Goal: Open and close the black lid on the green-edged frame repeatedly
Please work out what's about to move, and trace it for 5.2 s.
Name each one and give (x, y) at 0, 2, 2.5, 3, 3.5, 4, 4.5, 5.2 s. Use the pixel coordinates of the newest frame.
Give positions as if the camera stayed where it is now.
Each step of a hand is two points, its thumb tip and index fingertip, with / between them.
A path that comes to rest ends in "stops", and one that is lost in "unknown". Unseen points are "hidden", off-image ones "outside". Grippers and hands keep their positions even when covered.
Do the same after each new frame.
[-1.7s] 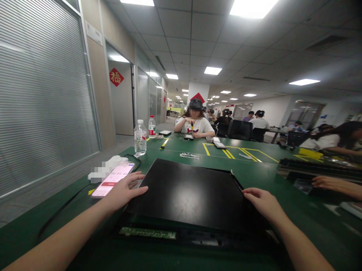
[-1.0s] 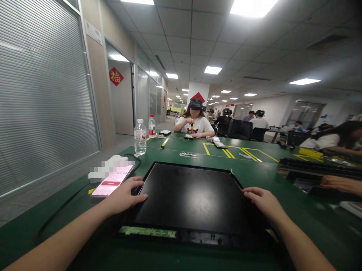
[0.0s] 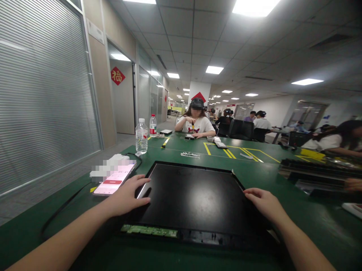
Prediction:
right hand: (247, 194)/(244, 194) (269, 186)/(262, 186) (274, 188)/(266, 187) (267, 189)/(260, 188) (268, 189)/(261, 189) (271, 194)/(260, 188) (273, 195)/(263, 189) (279, 196)/(267, 190)

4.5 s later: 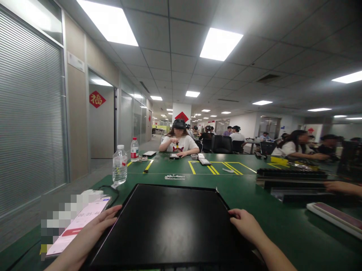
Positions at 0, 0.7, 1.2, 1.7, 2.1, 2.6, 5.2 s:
flat black lid panel: (176, 224) (177, 220) (179, 223) (179, 222) (176, 223) (176, 219) (252, 198)
right hand: (233, 219)/(228, 214) (237, 220)/(231, 214) (242, 221)/(232, 212) (242, 221)/(232, 212) (240, 221)/(230, 213) (237, 221)/(228, 213) (267, 206)/(272, 210)

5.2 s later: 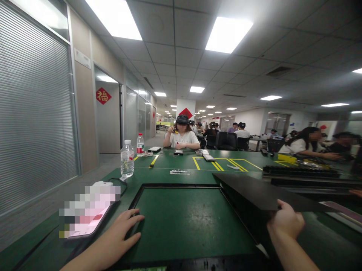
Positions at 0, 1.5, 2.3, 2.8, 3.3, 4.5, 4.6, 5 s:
flat black lid panel: (261, 192) (258, 196) (250, 190) (224, 195) (191, 200) (181, 205) stops
left hand: (139, 232)/(146, 218) (138, 236)/(145, 222) (136, 233)/(143, 219) (131, 204)/(135, 196) (128, 201)/(134, 195) (130, 201)/(133, 192) (132, 203)/(134, 193) (135, 207)/(136, 195)
right hand: (277, 200)/(283, 204) (266, 210)/(274, 211) (258, 202)/(263, 201) unknown

